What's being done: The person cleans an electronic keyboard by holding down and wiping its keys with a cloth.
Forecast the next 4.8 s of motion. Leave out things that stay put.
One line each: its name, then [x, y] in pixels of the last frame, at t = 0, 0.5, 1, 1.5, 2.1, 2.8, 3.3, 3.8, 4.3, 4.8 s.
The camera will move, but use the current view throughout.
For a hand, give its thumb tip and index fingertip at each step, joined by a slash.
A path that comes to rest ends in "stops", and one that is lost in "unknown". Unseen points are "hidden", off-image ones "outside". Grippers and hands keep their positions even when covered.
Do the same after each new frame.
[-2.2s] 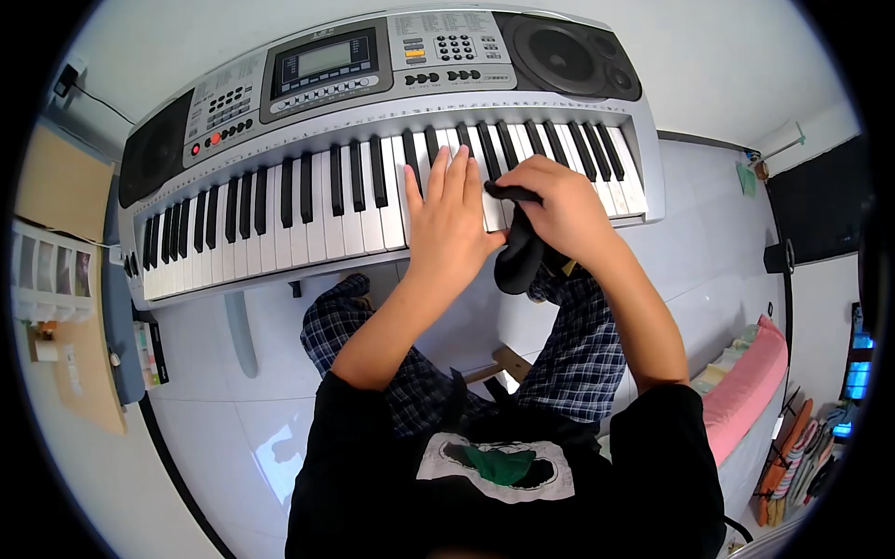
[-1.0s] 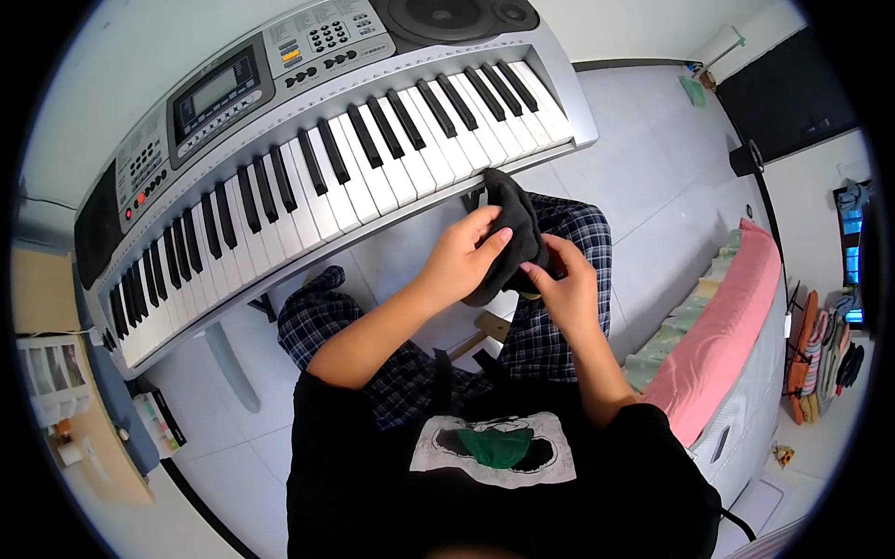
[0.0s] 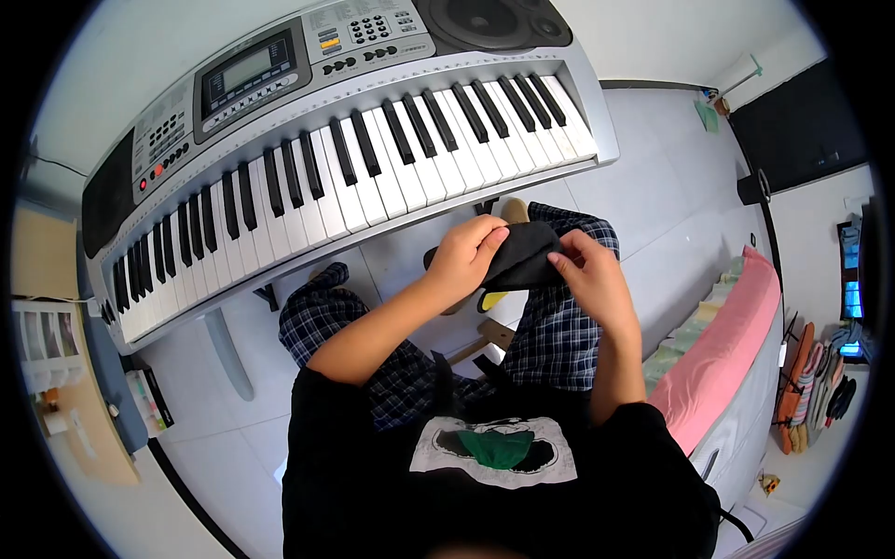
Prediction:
black and yellow cleaning cloth: [520, 257] [503, 229] [492, 171] [481, 181] [481, 187] [479, 183] [476, 190] [474, 185] [481, 192] [480, 192]
left hand: [508, 236]/[507, 232] [493, 211]/[502, 203] [450, 193]/[416, 132] [445, 201]/[413, 132] [440, 202]/[410, 136] [440, 199]/[414, 137] [431, 200]/[415, 136] [427, 201]/[405, 134] [439, 198]/[407, 135] [442, 197]/[405, 136]
right hand: [551, 259]/[558, 255] [483, 218]/[507, 191] [447, 98]/[455, 78] [425, 99]/[418, 85] [440, 130]/[431, 114] [442, 127]/[433, 118] [427, 115]/[424, 104] [429, 103]/[417, 87] [454, 144]/[437, 130] [444, 136]/[427, 119]

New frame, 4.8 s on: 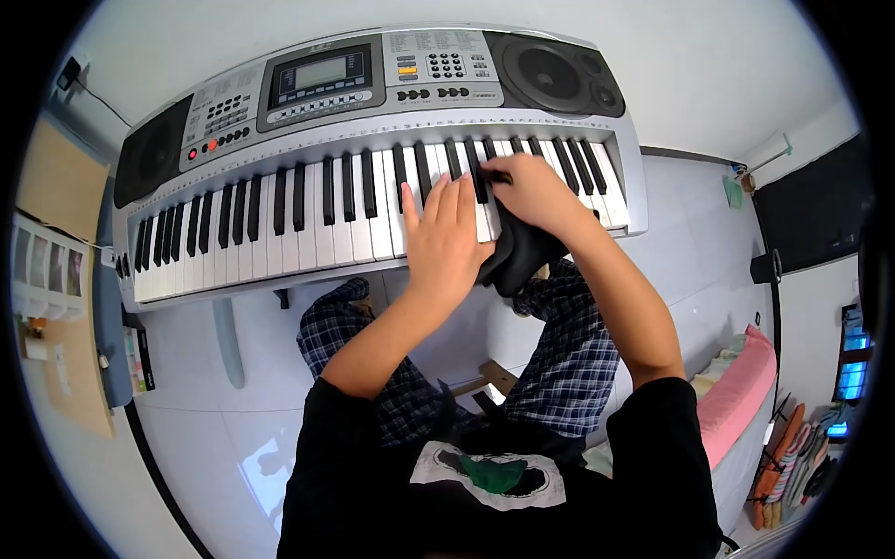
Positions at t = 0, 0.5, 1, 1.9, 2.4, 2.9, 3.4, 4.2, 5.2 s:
black and yellow cleaning cloth: [520, 243] [509, 268] [508, 268] [551, 217] [547, 220] [540, 247] [538, 240] [540, 234] [546, 225]
left hand: [486, 241]/[466, 179] [495, 243]/[467, 179] [486, 242]/[467, 178] [514, 242]/[481, 170] [516, 241]/[482, 173] [514, 240]/[480, 172] [508, 241]/[485, 174] unknown
right hand: [498, 185]/[486, 165] [512, 234]/[497, 210] [511, 254]/[499, 231] [507, 151]/[494, 135] [509, 181]/[495, 167] [527, 214]/[510, 202] [505, 149]/[499, 135] [517, 160]/[505, 147] [521, 161]/[502, 147]

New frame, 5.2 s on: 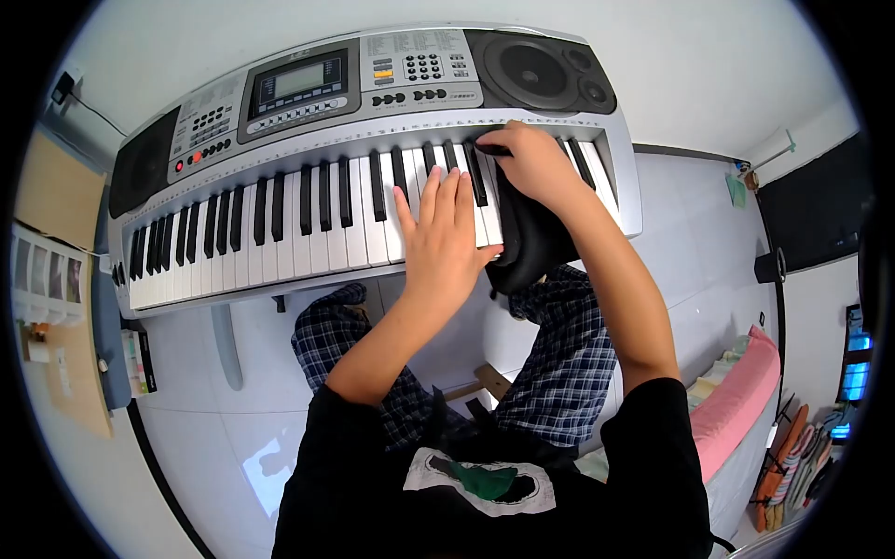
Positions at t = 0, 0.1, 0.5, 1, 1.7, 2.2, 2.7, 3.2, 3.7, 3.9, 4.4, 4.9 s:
black and yellow cleaning cloth: [530, 231] [529, 239] [513, 256] [502, 284] [506, 284] [538, 226] [522, 257] [520, 257] [523, 245] [524, 263] [519, 259] [525, 279]
right hand: [502, 164]/[483, 149] [496, 155]/[480, 140] [515, 226]/[496, 207] [510, 244]/[493, 222] [520, 253]/[503, 234] [502, 157]/[491, 139] [508, 189]/[502, 185] [496, 171]/[498, 168] [496, 158]/[492, 146] [512, 191]/[498, 172] [519, 219]/[504, 200] [536, 245]/[518, 223]

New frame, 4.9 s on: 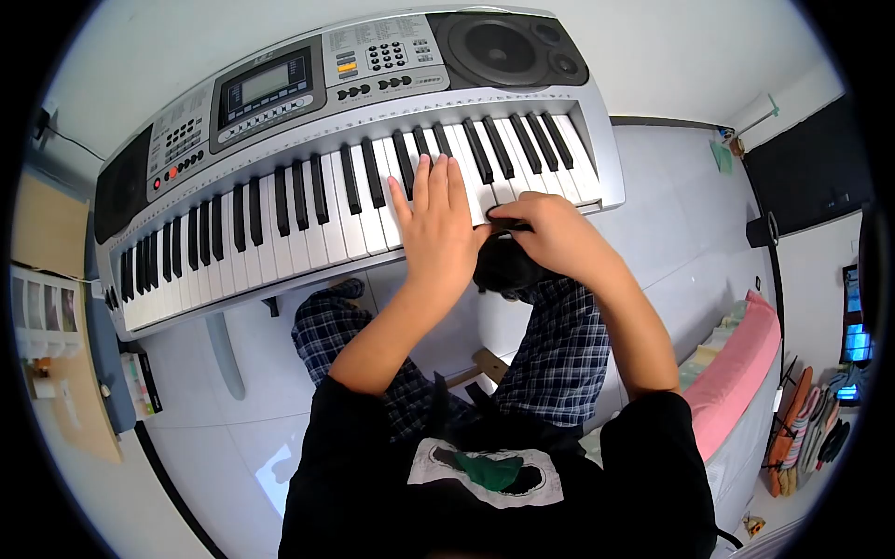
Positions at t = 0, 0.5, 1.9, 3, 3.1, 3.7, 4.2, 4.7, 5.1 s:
black and yellow cleaning cloth: [506, 259] [527, 213] [532, 270] [538, 214] [539, 215] [539, 215] [529, 221] [529, 225] [519, 231]
left hand: [481, 227]/[453, 167] [491, 227]/[473, 180] [505, 227]/[478, 167] unknown
right hand: [514, 223]/[495, 202] [496, 142]/[473, 122] [538, 222]/[532, 193] [505, 166]/[490, 149] [509, 164]/[492, 148] [507, 171]/[491, 156] [489, 138]/[483, 127] [511, 163]/[494, 143] [522, 209]/[502, 183]

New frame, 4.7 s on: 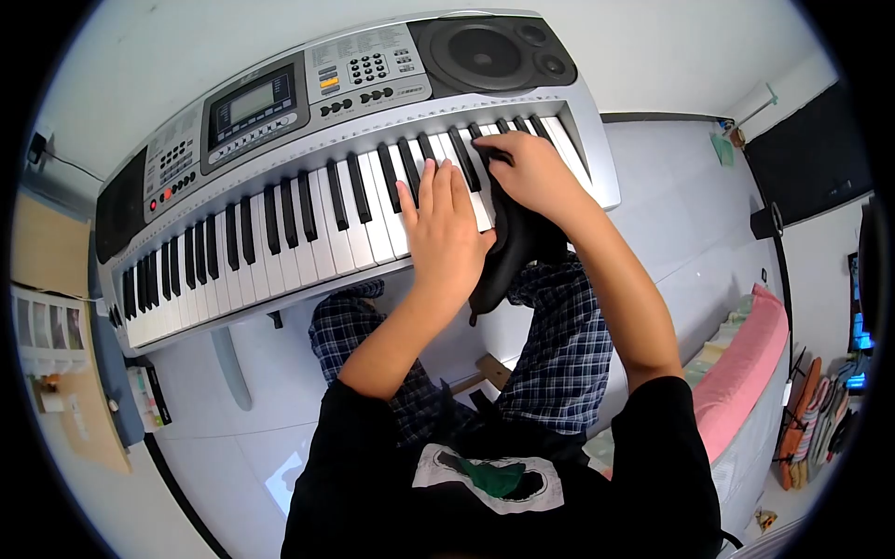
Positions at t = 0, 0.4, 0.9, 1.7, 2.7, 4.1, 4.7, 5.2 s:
black and yellow cleaning cloth: [519, 233] [509, 239] [514, 261] [512, 270] [540, 293] [549, 337] [556, 312] [550, 317]
left hand: [486, 233]/[456, 171] [487, 231]/[456, 172] [492, 230]/[457, 170] [483, 227]/[457, 169] [524, 318]/[516, 295] [528, 317]/[523, 282] [528, 295]/[549, 278] [537, 311]/[540, 295]
right hand: [497, 171]/[480, 150] [511, 217]/[490, 191] [514, 225]/[494, 199] [512, 235]/[498, 213] [557, 272]/[561, 251] [543, 309]/[556, 295] [567, 307]/[583, 285] [561, 295]/[571, 282]

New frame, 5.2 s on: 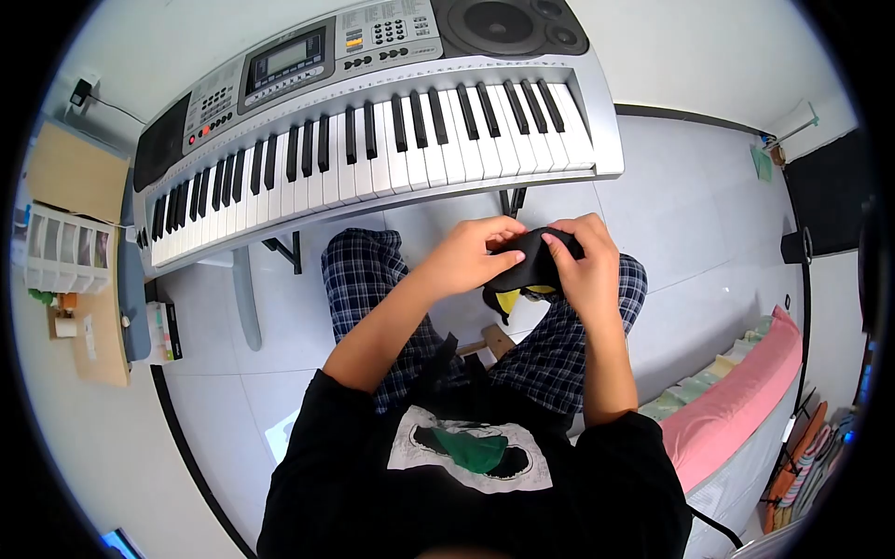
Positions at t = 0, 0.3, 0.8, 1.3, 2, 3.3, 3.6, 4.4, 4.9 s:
black and yellow cleaning cloth: [530, 263] [529, 255] [549, 221] [539, 151] [541, 167] [537, 163] [535, 163] [531, 175] [531, 177]
left hand: [518, 255]/[524, 241] [521, 237]/[526, 229] [516, 193]/[511, 142] [511, 177]/[475, 119] [508, 176]/[478, 120] [497, 179]/[486, 133] stops
right hand: [542, 241]/[553, 228] [511, 259]/[531, 238] [578, 182]/[574, 148] [501, 93]/[487, 76] [501, 95]/[489, 83] [505, 93]/[496, 81] [503, 99]/[492, 88] [498, 93]/[497, 84] [513, 122]/[503, 112]

